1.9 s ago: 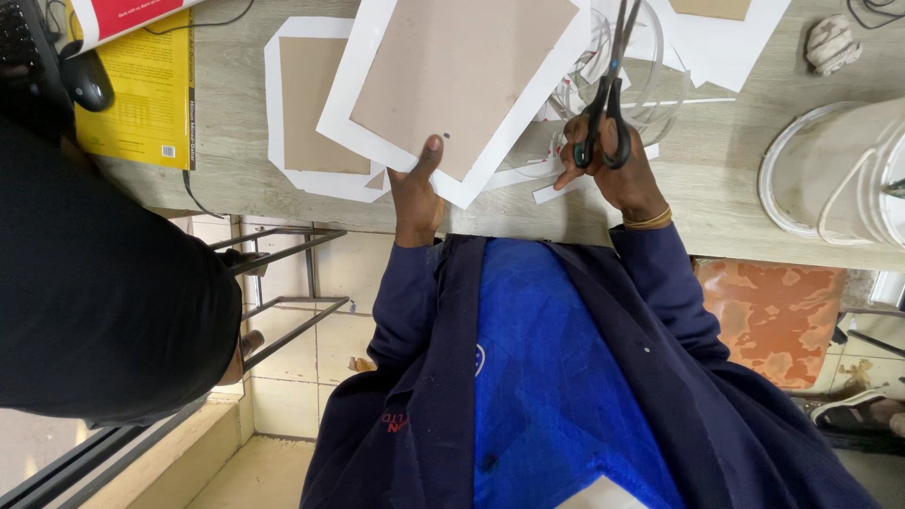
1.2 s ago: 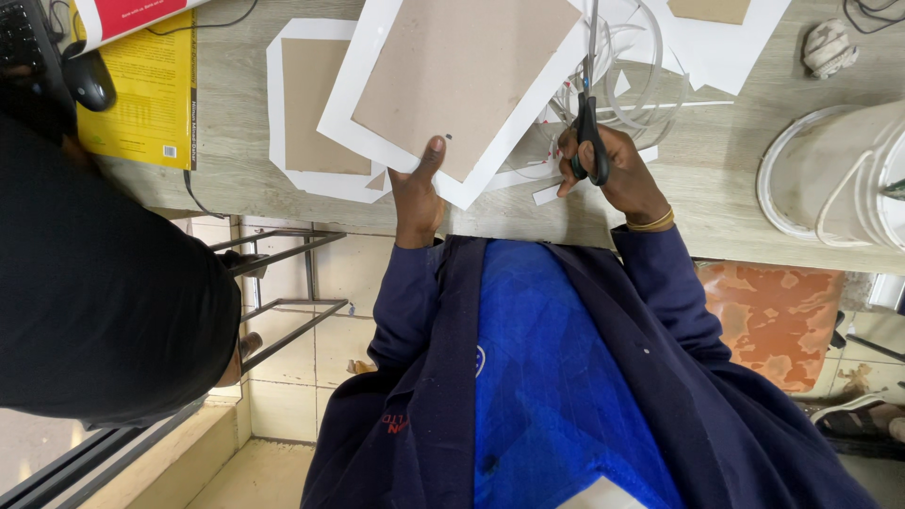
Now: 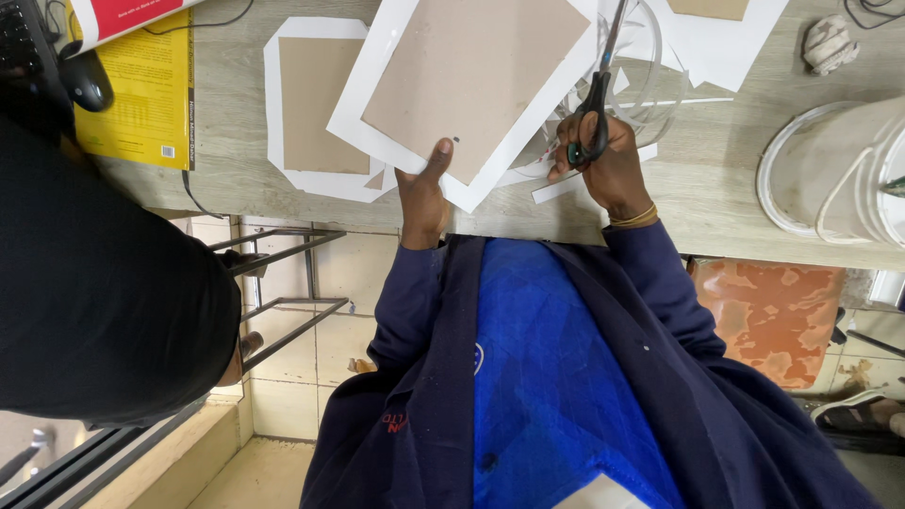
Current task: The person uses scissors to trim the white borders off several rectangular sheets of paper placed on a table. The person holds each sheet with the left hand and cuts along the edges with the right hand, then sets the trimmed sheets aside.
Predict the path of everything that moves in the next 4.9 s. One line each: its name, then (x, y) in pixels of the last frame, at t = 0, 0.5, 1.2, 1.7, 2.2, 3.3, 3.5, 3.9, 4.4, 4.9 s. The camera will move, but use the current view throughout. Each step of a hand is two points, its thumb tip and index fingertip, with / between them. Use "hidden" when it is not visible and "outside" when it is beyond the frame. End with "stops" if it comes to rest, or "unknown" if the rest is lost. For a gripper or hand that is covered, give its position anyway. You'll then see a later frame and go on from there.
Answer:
white paper sheet with brown cardboard panel: (474, 61) (527, 76) (445, 60) (430, 48) (430, 54) (489, 130) (475, 140) (478, 136) (491, 85) (423, 29)
black-handled scissors: (602, 73) (652, 68) (643, 71) (581, 114) (576, 118) (588, 121) (582, 135) (587, 133) (622, 98) (574, 133)
left hand: (451, 139)/(418, 115) (471, 163)/(449, 123) (447, 141)/(429, 117) (444, 130)/(427, 109) (444, 130)/(425, 109) (459, 82)/(376, 11) (466, 65)/(454, 49) (455, 50)/(476, 42) (485, 178)/(464, 132) (456, 114)/(431, 78)
right hand: (588, 114)/(570, 141) (579, 108)/(596, 121) (616, 121)/(586, 122) (568, 170)/(552, 166) (566, 172)/(548, 168) (558, 171)/(580, 172) (551, 181)/(573, 183) (553, 181)/(583, 184) (577, 150)/(593, 148) (557, 194)/(543, 187)

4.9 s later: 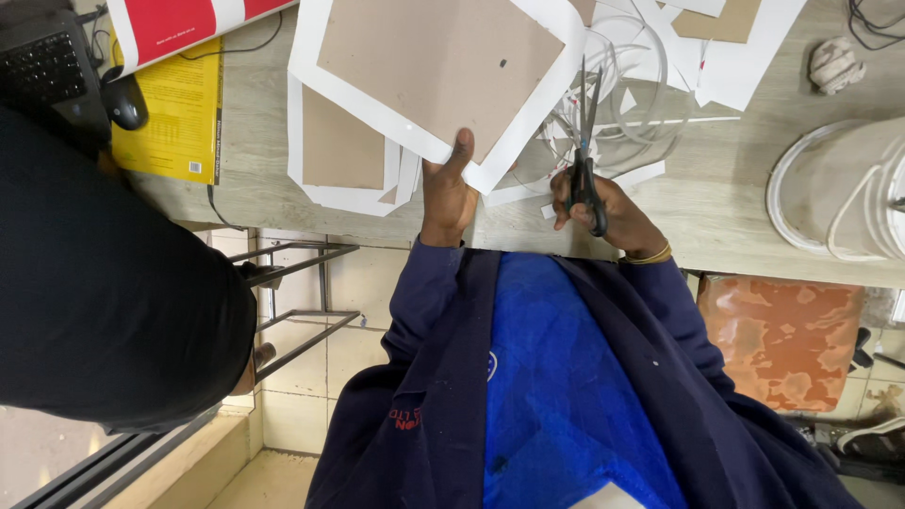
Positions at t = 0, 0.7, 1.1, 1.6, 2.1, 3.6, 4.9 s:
white paper sheet with brown cardboard panel: (440, 54) (448, 65) (458, 65) (436, 62) (443, 65) (437, 65) (452, 69)
black-handled scissors: (584, 150) (635, 116) (595, 127) (613, 104) (578, 124) (568, 124) (573, 116)
left hand: (470, 132)/(446, 99) (473, 150)/(457, 127) (479, 151)/(462, 124) (471, 140)/(443, 108) (473, 147)/(446, 118) (471, 141)/(452, 118) (486, 154)/(471, 132)
right hand: (568, 208)/(554, 202) (615, 179)/(584, 167) (586, 190)/(557, 183) (593, 151)/(577, 172) (575, 177)/(552, 181) (572, 171)/(544, 181) (565, 163)/(550, 182)

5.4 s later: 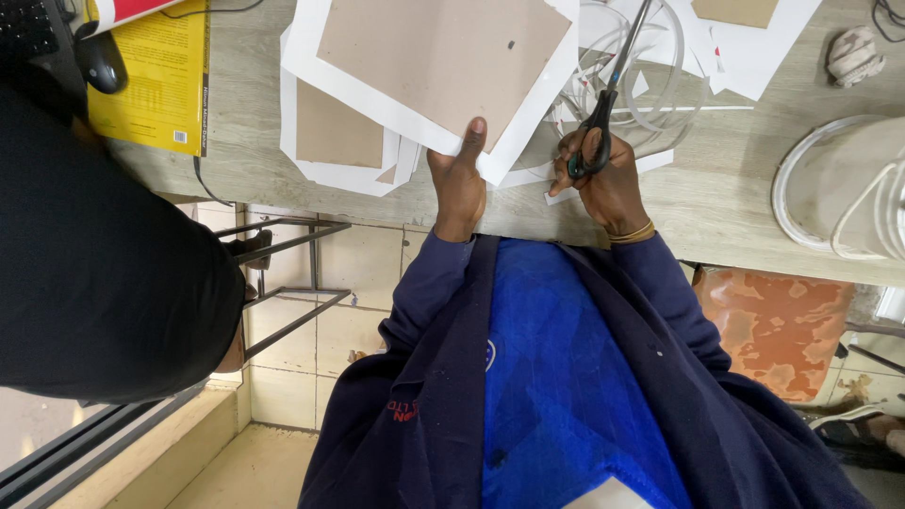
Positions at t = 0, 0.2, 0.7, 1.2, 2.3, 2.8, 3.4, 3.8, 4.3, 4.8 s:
white paper sheet with brown cardboard panel: (444, 40) (452, 41) (501, 75) (427, 36) (504, 56) (501, 47) (501, 54) (498, 52) stops
black-handled scissors: (609, 89) (624, 79) (664, 50) (655, 77) (687, 68) (634, 98) (633, 84) (632, 79) (619, 90) (621, 86)
left hand: (479, 125)/(465, 104) (487, 132)/(473, 109) (474, 149)/(471, 166) (434, 117)/(438, 98) (462, 141)/(434, 98) (464, 134)/(425, 90) (463, 140)/(419, 99) stops
right hand: (592, 129)/(570, 152) (586, 124)/(565, 128) (598, 111)/(627, 128) (629, 123)/(592, 136) (640, 130)/(628, 115) (612, 163)/(592, 145) (617, 139)/(596, 140) (611, 129)/(591, 152) (615, 145)/(583, 151) (614, 146)/(588, 150)

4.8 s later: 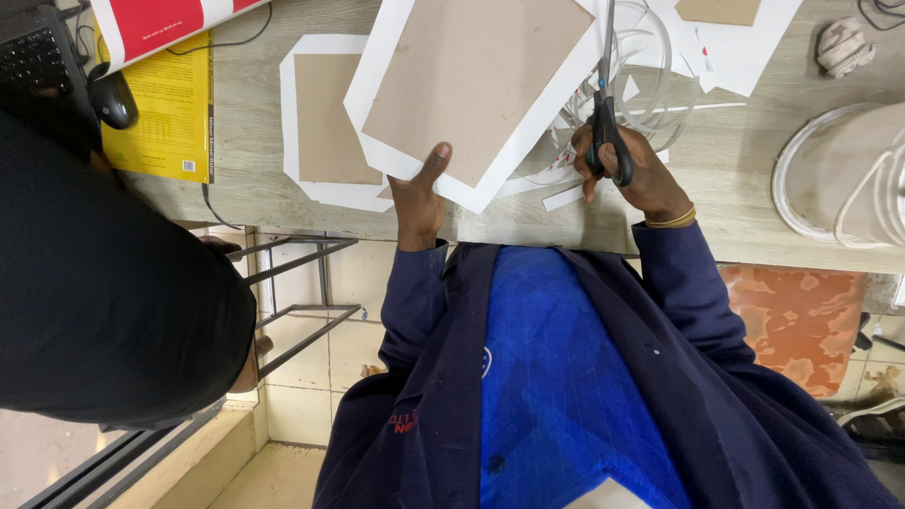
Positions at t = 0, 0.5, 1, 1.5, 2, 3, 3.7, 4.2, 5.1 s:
white paper sheet with brown cardboard panel: (477, 66) (475, 69) (480, 72) (470, 71) (470, 71) (443, 71) (435, 71) stops
black-handled scissors: (604, 89) (601, 93) (602, 87) (606, 80) (613, 84) (650, 65) (571, 112) (568, 109) (574, 123)
left hand: (450, 147)/(404, 112) (448, 147)/(407, 113) (455, 148)/(410, 114) (449, 143)/(403, 111) (452, 145)/(402, 112) (452, 148)/(447, 139) (449, 146)/(436, 131) (450, 142)/(436, 130) (450, 140)/(431, 121)
right hand: (601, 147)/(576, 152) (593, 147)/(578, 162) (591, 137)/(575, 153) (592, 125)/(578, 148) (613, 132)/(575, 145) (626, 113)/(591, 121) (566, 168)/(555, 165) (563, 154)/(552, 175) (579, 174)/(554, 178)

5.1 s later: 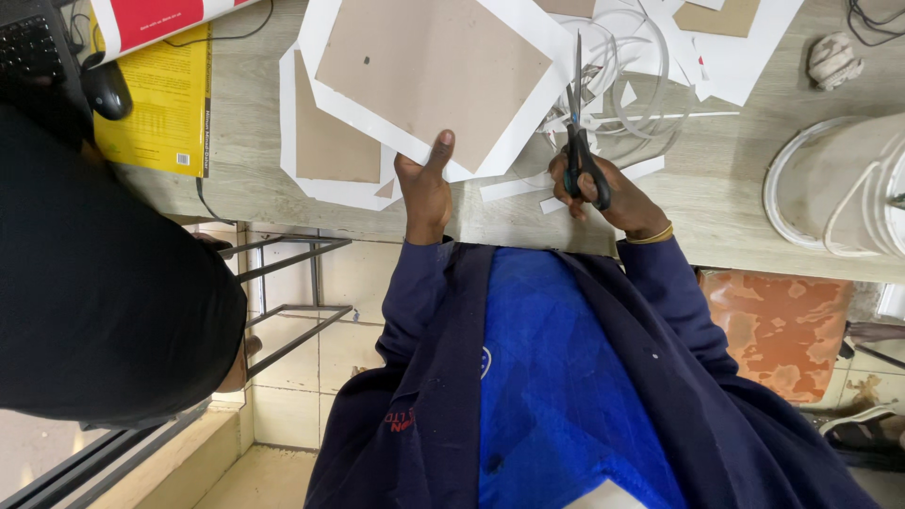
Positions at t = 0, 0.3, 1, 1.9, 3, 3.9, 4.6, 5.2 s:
black-handled scissors: (575, 124) (570, 114) (567, 121) (562, 117) (558, 120) (555, 117) (549, 120) (571, 107)
right hand: (579, 175)/(554, 179) (573, 160)/(550, 170) (569, 162)/(548, 180) (564, 164)/(547, 180) (562, 166)/(537, 181) (553, 162)/(546, 186) (547, 164)/(534, 183) (572, 148)/(548, 173)

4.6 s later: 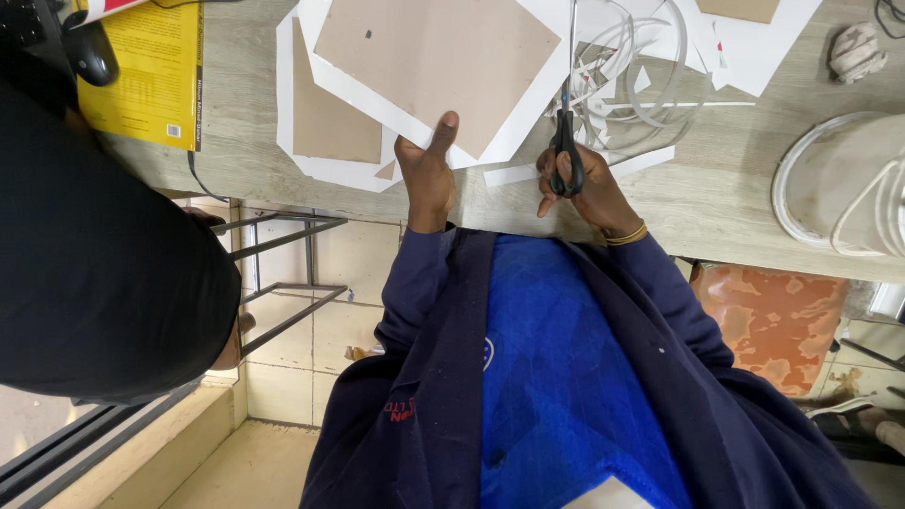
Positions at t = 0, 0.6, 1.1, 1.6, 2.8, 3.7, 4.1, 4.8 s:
white paper sheet with brown cardboard panel: (437, 44) (436, 45) (436, 47) (429, 47) (470, 56) (460, 52) (458, 53) (466, 55)
black-handled scissors: (564, 106) (588, 93) (567, 111) (616, 95) (627, 94) (594, 104) stops
left hand: (454, 119)/(432, 97) (452, 118)/(431, 99) (454, 120)/(433, 101) (456, 124)/(444, 105) (477, 134)/(475, 126) (465, 129)/(459, 135) (466, 128)/(461, 132) (470, 129)/(466, 138)
right hand: (560, 152)/(545, 172) (586, 136)/(559, 161) (569, 158)/(544, 176) (576, 147)/(555, 143) (599, 150)/(577, 151) (592, 161)/(570, 165) (590, 161)/(567, 169) (596, 154)/(572, 170)

